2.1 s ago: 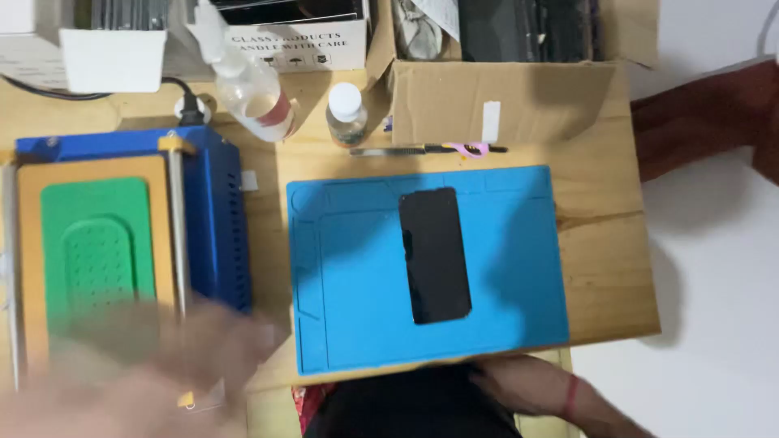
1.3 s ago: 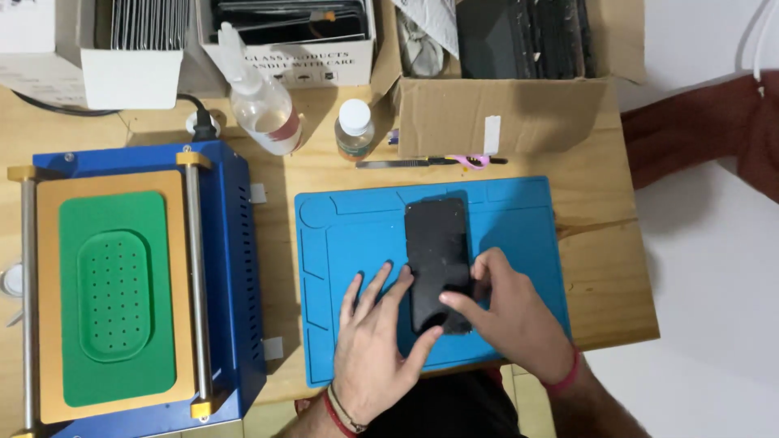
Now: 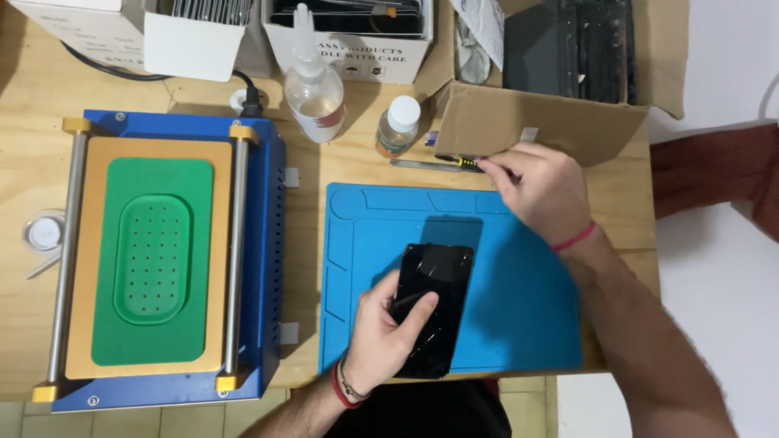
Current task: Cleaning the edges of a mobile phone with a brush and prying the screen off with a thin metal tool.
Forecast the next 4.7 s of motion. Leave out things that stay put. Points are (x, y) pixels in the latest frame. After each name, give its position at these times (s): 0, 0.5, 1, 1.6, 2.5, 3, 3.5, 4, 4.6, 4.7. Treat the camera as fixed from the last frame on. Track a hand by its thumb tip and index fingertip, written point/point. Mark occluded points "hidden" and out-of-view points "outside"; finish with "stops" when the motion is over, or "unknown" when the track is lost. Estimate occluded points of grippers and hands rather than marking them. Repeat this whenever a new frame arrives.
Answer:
black phone with cracked screen: (430, 309) (429, 308) (425, 306) (422, 304) (448, 278) (451, 285) (453, 293) (449, 297) (445, 301) (442, 300)
purple and white toothbrush: (447, 136) (480, 133) (477, 153) (677, 115) (588, 234) (565, 208) (552, 221) (538, 213) (555, 203) (547, 214)
left hand: (434, 294)/(432, 287) (436, 293)/(435, 282) (434, 293)/(433, 283) (436, 292)/(436, 275) (473, 266)/(475, 252) (476, 258)/(482, 245) (472, 259)/(477, 257) (472, 264)/(480, 256) (470, 264)/(470, 274) (469, 264)/(462, 283)
right hand: (482, 161)/(485, 162) (487, 139)/(485, 130) (481, 155)/(485, 146) (622, 124)/(618, 131) (515, 245)/(517, 237) (568, 215)/(535, 191) (533, 227)/(534, 223) (495, 219)/(497, 223) (499, 212)/(501, 221) (493, 218)/(496, 225)

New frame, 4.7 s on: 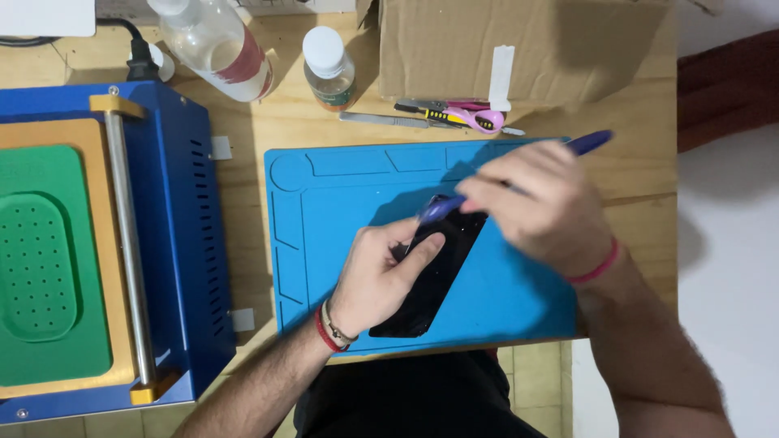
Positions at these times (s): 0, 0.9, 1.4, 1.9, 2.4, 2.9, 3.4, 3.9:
black phone with cracked screen: (430, 268) (433, 272) (441, 278) (463, 275) (383, 235) (350, 236) (366, 221) (354, 220)
purple and white toothbrush: (516, 178) (524, 172) (476, 200) (484, 193) (493, 186) stops
thin flat metal pry tool: (398, 120) (398, 120) (398, 120) (398, 120) (398, 120) (399, 136) (497, 155) (565, 179)
left hand: (440, 236)/(433, 258) (443, 239)/(423, 264) (446, 253)/(420, 272) (436, 254)/(445, 202) (421, 239)/(409, 236) (411, 248)/(397, 221) (407, 253)/(408, 233) (424, 240)/(416, 190)
right hand: (463, 181)/(468, 189) (486, 167)/(479, 181) (470, 194)/(455, 180) (504, 186)/(493, 187) (440, 147)/(435, 145) (416, 126)/(418, 131) (498, 154)/(487, 154) (489, 210)/(512, 196)

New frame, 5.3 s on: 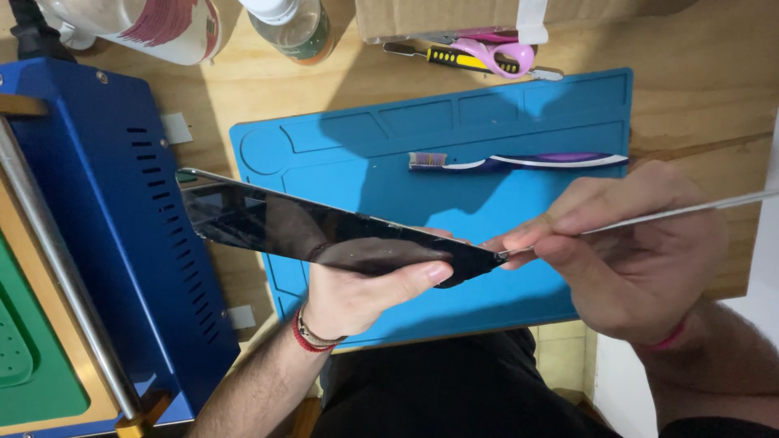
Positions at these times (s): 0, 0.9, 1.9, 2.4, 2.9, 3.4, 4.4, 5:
black phone with cracked screen: (343, 236) (345, 230) (336, 221) (331, 222) (328, 341) (322, 269) (340, 214) (323, 188)
thin flat metal pry tool: (639, 221) (632, 219) (639, 146) (656, 138) (676, 277) (685, 289) (635, 239) (613, 183)
left hand: (441, 273)/(445, 254) (441, 271)/(444, 255) (431, 260)/(431, 246) (426, 262)/(424, 247) (422, 320)/(438, 299) (418, 301)/(435, 285) (435, 271)/(435, 238) (419, 252)/(412, 220)
right hand: (543, 240)/(567, 224) (542, 242)/(560, 221) (495, 201)/(580, 153) (556, 157)/(547, 154) (572, 306)/(541, 282) (568, 306)/(545, 287) (527, 250)/(532, 238) (495, 226)/(503, 225)

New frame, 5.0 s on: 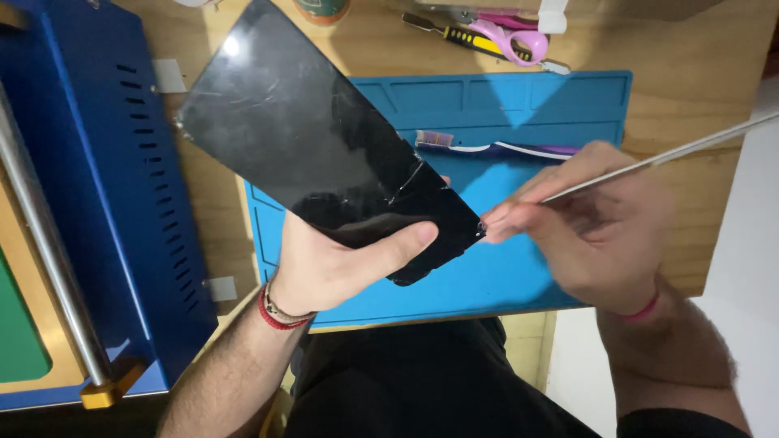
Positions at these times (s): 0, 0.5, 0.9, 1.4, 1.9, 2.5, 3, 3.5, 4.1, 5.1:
black phone with cracked screen: (338, 152) (379, 110) (357, 98) (359, 107) (352, 113) (336, 127) (326, 119) (332, 121) (351, 133) (357, 136)
thin flat metal pry tool: (633, 168) (632, 155) (615, 156) (629, 166) (636, 182) (637, 230) (633, 223) (628, 209) (634, 220) (630, 260)
left hand: (432, 226)/(428, 194) (430, 186)/(365, 115) (448, 212)/(345, 136) (450, 217)/(347, 134) (458, 222)/(352, 106) (463, 237)/(364, 124) (461, 232)/(367, 153) (457, 227)/(354, 153) (460, 235)/(371, 150) (463, 239)/(387, 152)
right hand: (509, 206)/(517, 206) (504, 185)/(520, 183) (506, 184)/(518, 189) (507, 183)/(530, 184) (513, 196)/(537, 193) (527, 230)/(544, 221) (522, 220)/(540, 214) (516, 208)/(538, 204) (531, 226)/(545, 215) (533, 252)/(541, 247)

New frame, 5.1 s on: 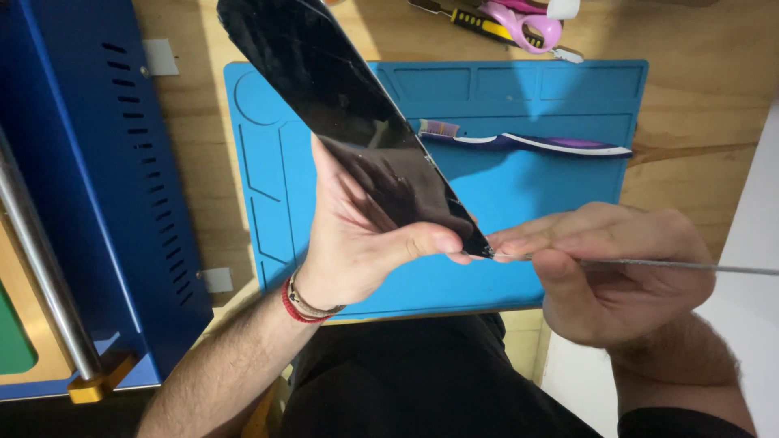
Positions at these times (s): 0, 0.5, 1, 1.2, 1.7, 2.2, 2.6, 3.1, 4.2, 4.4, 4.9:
black phone with cracked screen: (355, 128) (337, 120) (369, 115) (375, 117) (376, 111) (373, 106) (371, 109) (372, 109) (380, 115) (382, 116) (386, 119)
thin flat metal pry tool: (639, 263) (638, 239) (627, 199) (624, 194) (630, 181) (636, 159) (629, 161) (625, 162) (614, 152) stops
left hand: (464, 238)/(387, 146) (465, 221)/(371, 158) (455, 220)/(353, 98) (453, 219)/(349, 84) (448, 213)/(359, 86) (450, 219)/(356, 88) (448, 215)/(354, 90) (447, 214)/(353, 91) (446, 216)/(365, 102) (447, 216)/(367, 104) (451, 220)/(371, 108)
right hand: (537, 252)/(546, 247) (536, 220)/(548, 210) (519, 199)/(538, 198) (513, 200)/(528, 200) (510, 199)/(527, 193) (513, 197)/(530, 192) (513, 195)/(529, 188) (507, 197)/(523, 191) (501, 194)/(517, 190) stops

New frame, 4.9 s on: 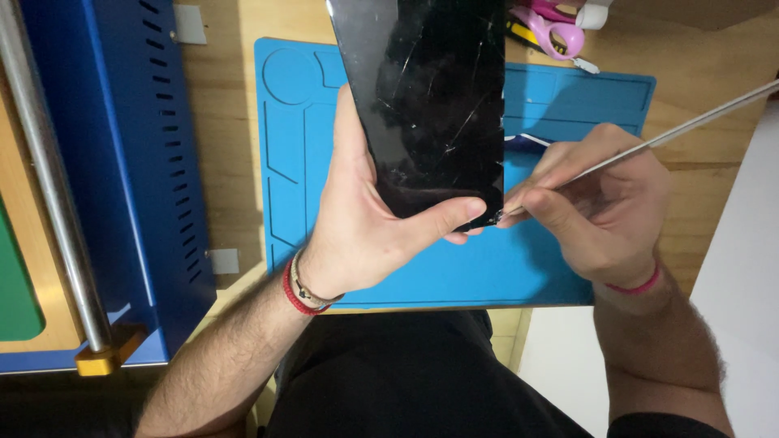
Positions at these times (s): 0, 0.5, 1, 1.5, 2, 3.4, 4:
thin flat metal pry tool: (641, 147) (643, 147) (643, 146) (631, 133) (636, 137) (638, 151) (635, 144)
left hand: (483, 207)/(414, 91) (482, 209)/(414, 86) (480, 208)/(409, 84) (478, 201)/(412, 90) (479, 199)/(413, 95) (476, 203)/(411, 99) (475, 199)/(394, 80)
right hand: (525, 190)/(542, 186) (533, 191)/(547, 185) (541, 188)/(554, 178) (537, 180)/(546, 172) (536, 183)/(547, 173) (523, 188)/(539, 182) (528, 178)/(548, 172)

